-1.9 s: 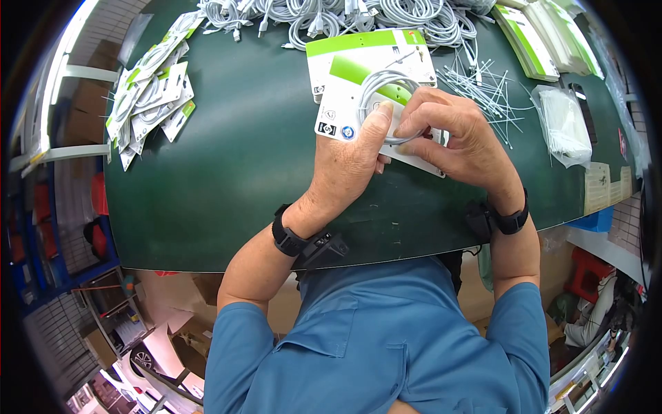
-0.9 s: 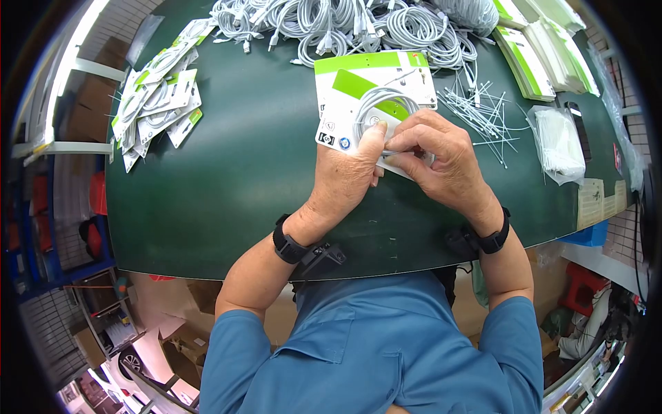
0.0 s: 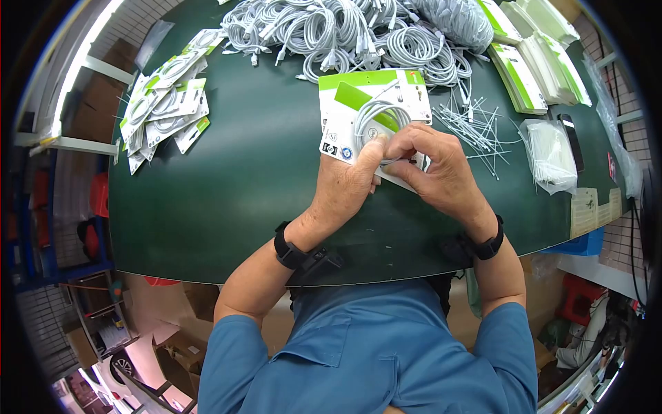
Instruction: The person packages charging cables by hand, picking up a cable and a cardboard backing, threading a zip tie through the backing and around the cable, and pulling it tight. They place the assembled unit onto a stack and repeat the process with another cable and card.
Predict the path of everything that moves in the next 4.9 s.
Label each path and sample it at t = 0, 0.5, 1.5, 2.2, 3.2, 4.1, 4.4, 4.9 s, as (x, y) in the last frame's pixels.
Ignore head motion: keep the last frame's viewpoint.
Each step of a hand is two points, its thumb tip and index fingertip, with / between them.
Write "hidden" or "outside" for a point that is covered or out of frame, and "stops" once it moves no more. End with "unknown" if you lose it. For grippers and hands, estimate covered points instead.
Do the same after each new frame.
green and white backing card: (376, 134) (371, 138) (358, 122) (355, 119) (411, 205) (418, 223) (418, 229) (420, 242)
coiled white charging cable: (382, 130) (375, 132) (346, 113) (342, 111) (445, 230) (379, 181) (374, 181) (381, 193)
white zip tie: hidden hidden hidden hidden (471, 120) (436, 144) (452, 162) (447, 174)
left hand: (381, 140)/(377, 129) (376, 139)/(370, 128) (347, 123)/(338, 107) (343, 120)/(332, 107) (387, 205)/(408, 185) (384, 218)/(407, 200) (378, 223)/(407, 204) (378, 232)/(411, 220)
right hand: (390, 168)/(392, 154) (392, 165)/(386, 156) (463, 135)/(469, 125) (472, 120)/(474, 116) (474, 118)/(474, 116) (443, 159)/(452, 153) (458, 171)/(465, 154) (459, 162)/(464, 146)

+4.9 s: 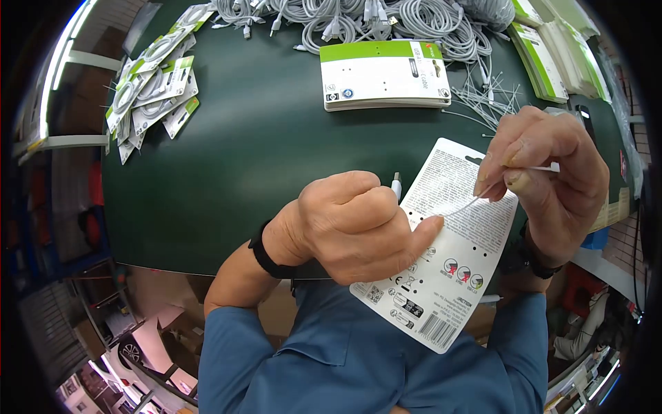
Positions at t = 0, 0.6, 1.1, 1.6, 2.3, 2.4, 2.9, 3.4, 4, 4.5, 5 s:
green and white backing card: (440, 246) (443, 249) (440, 249) (439, 249) (440, 248) (440, 248) (438, 247) (439, 246) (442, 237) (383, 76) (353, 62)
coiled white charging cable: (396, 187) (400, 188) (397, 186) (397, 184) (397, 182) (397, 182) (484, 303) (488, 302) (507, 287) (393, 92) (351, 66)
white zip tie: (491, 186) (475, 167) (458, 177) (449, 177) (450, 175) (447, 175) (446, 205) (449, 206) (443, 184) hidden hidden
left hand: (391, 230)/(431, 223) (398, 233)/(438, 226) (397, 234)/(434, 225) (402, 237)/(434, 226) (400, 238)/(434, 225) (401, 236)/(432, 224) (400, 226)/(424, 214) (409, 225)/(425, 213) (416, 228)/(447, 202) (380, 111)/(376, 106) (342, 78)/(340, 74)
right hand: (509, 174)/(514, 152) (496, 156)/(500, 142) (473, 167)/(476, 152) (461, 168)/(464, 154) (462, 161)/(464, 148) (459, 159)/(462, 146) (447, 213)/(454, 201) (444, 215)/(457, 205) (453, 176)/(458, 169) (534, 86)/(542, 73) (375, 158)/(383, 133)

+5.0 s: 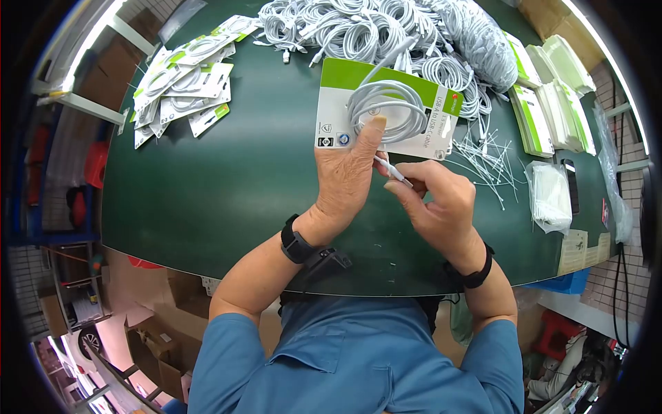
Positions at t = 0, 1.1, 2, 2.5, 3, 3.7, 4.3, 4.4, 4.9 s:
green and white backing card: (388, 109) (393, 127) (399, 130) (394, 126) (403, 122) (411, 123) (406, 127) stops
coiled white charging cable: (386, 112) (398, 130) (404, 132) (396, 131) (405, 127) (418, 125) (410, 133) (410, 133) (412, 138)
white zip tie: hidden (390, 188) (404, 190) (389, 189) (392, 187) (411, 183) (403, 195) stops
left hand: (379, 120)/(375, 116) (392, 137)/(389, 124) (395, 140)/(397, 130) (388, 141)/(393, 129) (390, 137)/(398, 129) (366, 129)/(388, 114) (395, 143)/(390, 125) (395, 143)/(391, 126) (397, 140)/(398, 126)
right hand: (390, 188)/(401, 168) (398, 180)/(398, 169) (400, 176)/(400, 169) (391, 170)/(391, 168) (399, 170)/(393, 161) (413, 165)/(412, 160) (401, 175)/(405, 170) (398, 177)/(404, 171) (397, 183)/(402, 179)

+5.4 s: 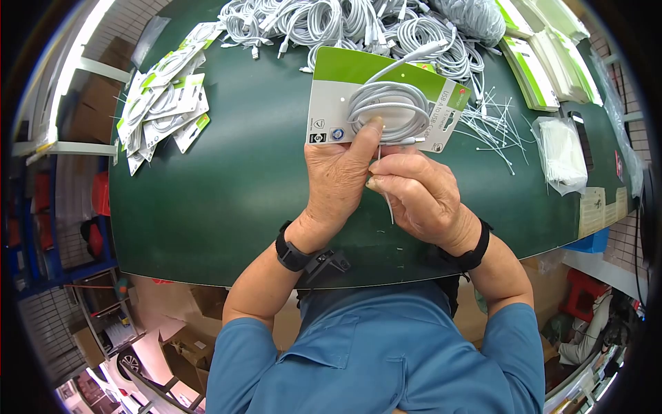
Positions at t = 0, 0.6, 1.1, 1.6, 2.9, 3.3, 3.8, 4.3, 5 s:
green and white backing card: (385, 101) (388, 102) (388, 105) (395, 112) (384, 104) (385, 106) (385, 106) (386, 107) (380, 106)
white zip tie: (385, 190) (393, 188) (395, 181) (399, 135) (397, 157) (400, 159) (401, 159) (402, 161) (395, 160)
left hand: (377, 121)/(377, 105) (378, 122)/(377, 105) (378, 123)/(379, 103) (390, 131)/(388, 107) (381, 125)/(385, 112) (382, 125)/(388, 116) (383, 126)/(387, 112) (382, 126)/(388, 113) (382, 129)/(384, 109)
right hand: (381, 185)/(381, 179) (384, 178)/(387, 175) (382, 168)/(393, 166) (404, 127)/(406, 116) (402, 146)/(406, 141) (404, 144)/(408, 139) (405, 142)/(411, 136) (405, 144)/(410, 137) (401, 146)/(404, 138)

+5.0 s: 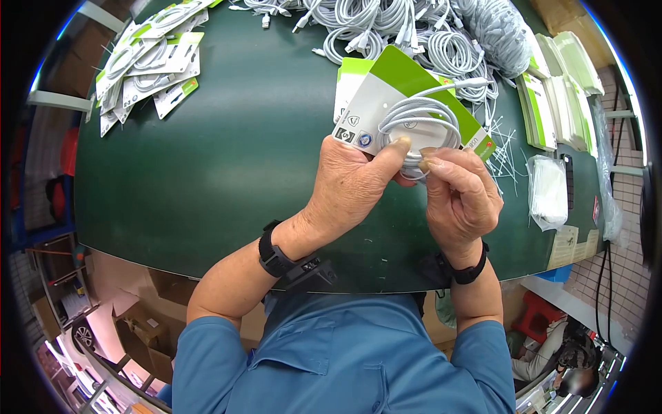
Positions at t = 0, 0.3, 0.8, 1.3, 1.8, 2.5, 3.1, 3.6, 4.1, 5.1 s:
green and white backing card: (411, 116) (412, 117) (413, 122) (426, 123) (433, 134) (448, 161) (441, 155) (400, 103) stops
coiled white charging cable: (419, 132) (420, 134) (419, 132) (424, 134) (423, 143) (440, 174) (437, 163) (403, 108) stops
white zip tie: (416, 178) (417, 178) (411, 172) (413, 174) (408, 181) (399, 201) hidden hidden hidden hidden
left hand: (408, 141)/(411, 119) (411, 142)/(413, 120) (407, 141)/(415, 140) (416, 139)/(422, 132) (413, 145)/(418, 114) (431, 171)/(440, 150) (427, 167)/(434, 145) (391, 117)/(394, 93) (386, 115)/(397, 106) (382, 112)/(391, 105)
right hand: (423, 163)/(432, 158) (425, 159)/(434, 157) (419, 156)/(423, 153) (419, 166)/(426, 158) (522, 120)/(516, 109) (452, 187)/(437, 166) (445, 159)/(433, 136) (441, 153)/(449, 146) (411, 168)/(413, 154) (406, 165)/(405, 150)

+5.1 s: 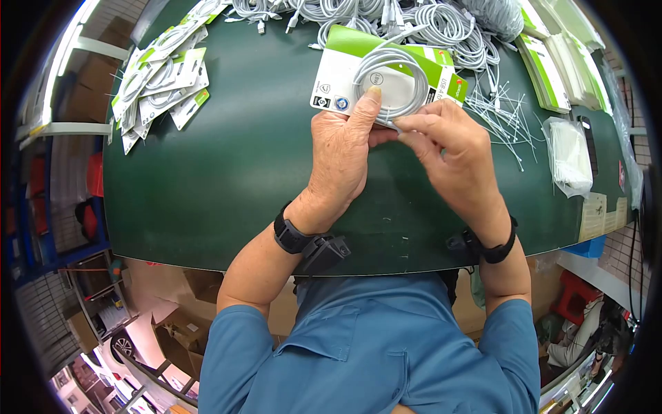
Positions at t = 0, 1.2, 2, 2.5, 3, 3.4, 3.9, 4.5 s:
green and white backing card: (387, 81) (377, 84) (389, 94) (394, 102) (401, 102) (416, 110) (439, 126) (442, 146)
coiled white charging cable: (390, 86) (384, 90) (396, 101) (402, 112) (408, 109) (416, 108) (439, 138) (436, 152)
left hand: (371, 89)/(383, 82) (381, 98)/(386, 85) (394, 112)/(398, 105) (399, 120)/(404, 121) (399, 122)/(405, 123) (407, 120)/(414, 115) (423, 145)/(434, 134) (420, 155)/(432, 140)
right hand: (406, 136)/(401, 121) (406, 131)/(410, 120) (397, 139)/(407, 125) (395, 145)/(412, 139) (402, 143)/(410, 137) (510, 73)/(503, 75) (451, 137)/(435, 109) (437, 135)/(410, 124)

